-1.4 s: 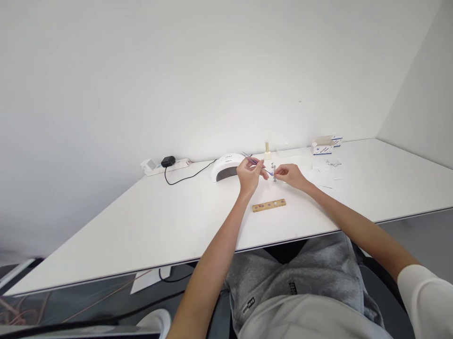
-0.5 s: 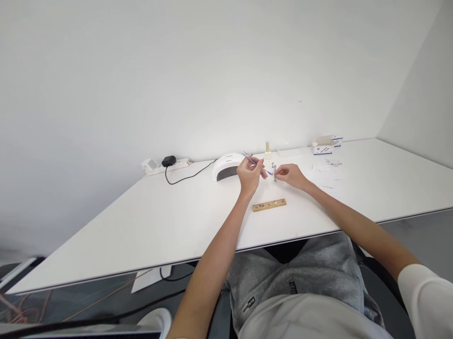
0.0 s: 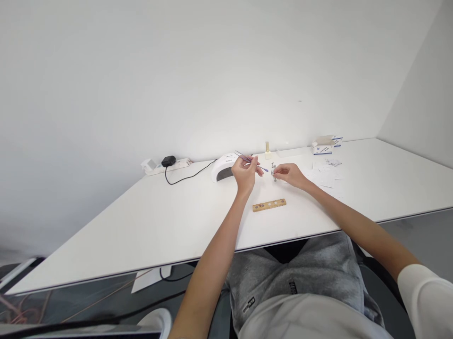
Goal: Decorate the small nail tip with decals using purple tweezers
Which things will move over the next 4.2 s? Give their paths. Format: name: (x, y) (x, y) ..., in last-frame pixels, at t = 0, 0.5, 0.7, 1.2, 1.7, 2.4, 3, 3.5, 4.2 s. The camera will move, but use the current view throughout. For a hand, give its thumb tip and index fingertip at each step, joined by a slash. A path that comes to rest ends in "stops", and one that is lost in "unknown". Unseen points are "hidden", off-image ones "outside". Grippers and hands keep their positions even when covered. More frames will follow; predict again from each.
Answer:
purple tweezers: (253, 162) (253, 162) (254, 162) (253, 164) (252, 163) (252, 164) (253, 164) (252, 164) (225, 159)
small grey nail tip: (273, 173) (273, 173) (273, 173) (272, 173) (272, 184) (282, 195) (283, 198) (283, 197) (270, 191)
wooden nail holder strip: (269, 204) (269, 204) (269, 204) (269, 204) (269, 204) (269, 204) (269, 204) (269, 204) (256, 196)
left hand: (259, 155)/(254, 160) (260, 156)/(255, 162) (260, 157)/(255, 162) (260, 157)/(255, 163) (258, 157)/(254, 163) (258, 157)/(254, 163) (259, 157)/(255, 163) (259, 157)/(255, 163) (231, 152)/(230, 157)
right hand: (273, 176)/(274, 175) (272, 175)/(274, 174) (272, 175)/(274, 174) (272, 176)/(273, 175) (273, 188)/(272, 185) (283, 198)/(282, 196) (284, 203)/(283, 199) (283, 201)/(284, 198) (271, 196)/(272, 192)

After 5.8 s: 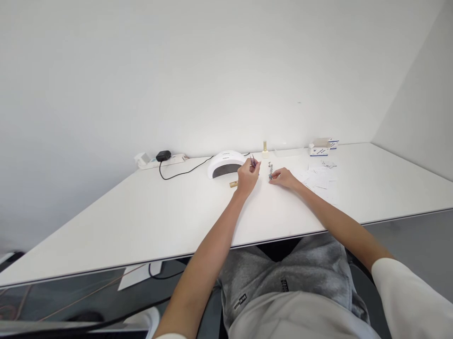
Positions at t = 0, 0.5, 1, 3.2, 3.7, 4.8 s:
small teal nail tip: (270, 178) (269, 179) (268, 195) stops
left hand: (261, 163)/(257, 166) (258, 162)/(255, 166) (257, 161)/(254, 166) (251, 160)/(250, 163) (254, 161)/(253, 166) (254, 162)/(254, 165)
right hand: (270, 182)/(271, 179) (269, 182)/(269, 182) (268, 199)/(268, 197) (321, 167)/(321, 166) (314, 176)/(314, 171) (308, 173)/(307, 166)

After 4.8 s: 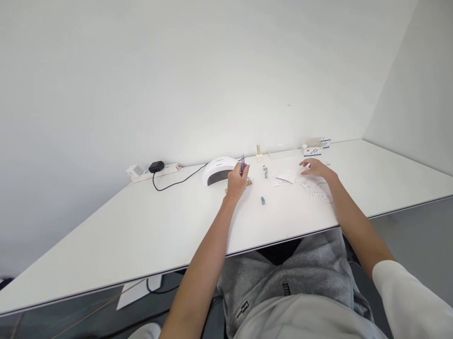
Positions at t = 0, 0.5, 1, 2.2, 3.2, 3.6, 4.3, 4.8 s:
purple tweezers: (243, 166) (243, 166) (244, 165) (246, 170) (253, 175) stops
white nail decal sheet: (309, 183) (309, 185) (303, 167) (259, 168) (262, 175) stops
left hand: (248, 166)/(247, 169) (248, 166)/(248, 170) (249, 166)/(248, 170) (248, 168)/(252, 172) (255, 173)/(255, 178) stops
right hand: (303, 172)/(302, 166) (303, 179)/(301, 169) (308, 156)/(309, 155) (264, 166)/(265, 168) (264, 167)/(262, 170) stops

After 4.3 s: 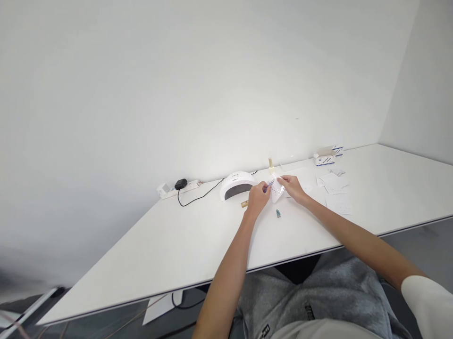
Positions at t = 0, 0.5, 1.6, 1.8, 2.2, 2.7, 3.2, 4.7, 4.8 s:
left hand: (269, 186)/(269, 191) (269, 186)/(268, 191) (270, 185)/(269, 190) (270, 184)/(270, 188) (268, 183)/(271, 178) stops
right hand: (278, 178)/(277, 183) (277, 179)/(276, 183) (276, 181)/(275, 184) (277, 180)/(275, 182) (279, 178)/(277, 180) (279, 177)/(278, 180) (279, 178)/(278, 180) (280, 175)/(278, 177) (284, 174)/(283, 172)

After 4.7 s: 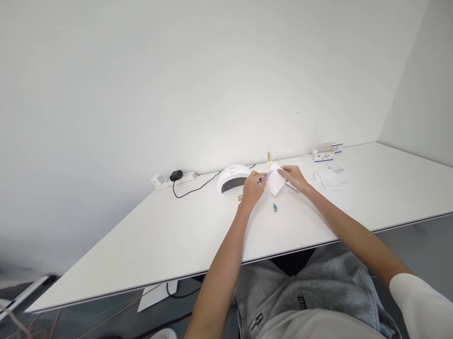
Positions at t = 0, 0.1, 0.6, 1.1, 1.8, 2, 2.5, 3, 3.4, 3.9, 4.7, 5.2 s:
purple tweezers: (262, 178) (262, 177) (267, 179) (267, 179) (260, 177) (265, 179) (268, 182) (268, 183) (269, 184) (269, 184) (259, 175) (260, 175)
white nail decal sheet: (275, 180) (281, 180) (286, 189) (286, 189) (288, 175) (289, 175) (288, 176) (288, 177) (288, 177) (289, 179) (294, 189) (294, 189)
left hand: (265, 178)/(268, 175) (266, 177)/(268, 174) (275, 180)/(272, 183) (277, 182)/(272, 185) (267, 177)/(267, 173) (270, 182)/(271, 178) (271, 184)/(271, 183) (271, 185)/(272, 185) (271, 185)/(272, 186) (272, 185)/(272, 185) (265, 172)/(264, 173) (266, 172)/(265, 174)
right hand: (278, 170)/(276, 172) (282, 169)/(281, 167) (277, 179)/(275, 172) (277, 178)/(275, 171) (287, 168)/(287, 164) (288, 169)/(287, 164) (287, 172)/(284, 167) (286, 172)/(284, 167) (286, 173)/(284, 168) (286, 173)/(283, 169) (284, 212)/(277, 206) (276, 209)/(276, 206)

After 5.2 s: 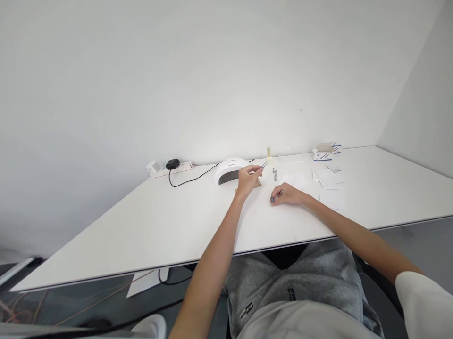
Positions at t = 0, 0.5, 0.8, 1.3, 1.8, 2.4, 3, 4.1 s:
purple tweezers: (258, 169) (263, 175) (264, 177) (264, 178) (263, 178) (263, 179) (261, 177) (256, 174)
small teal nail tip: (273, 200) (283, 179) (282, 178) (282, 177) (281, 178) (282, 178) (282, 178) (278, 182)
left hand: (264, 167)/(263, 169) (270, 174)/(269, 176) (272, 176)/(272, 178) (273, 176)/(273, 179) (274, 176)/(273, 179) (273, 176)/(273, 179) (271, 176)/(272, 180) (261, 165)/(261, 165)
right hand: (271, 204)/(272, 201) (283, 183)/(282, 182) (283, 182)/(282, 181) (282, 181)/(281, 180) (281, 182)/(281, 181) (280, 182)/(281, 181) (281, 181)/(282, 181) (279, 185)/(279, 184)

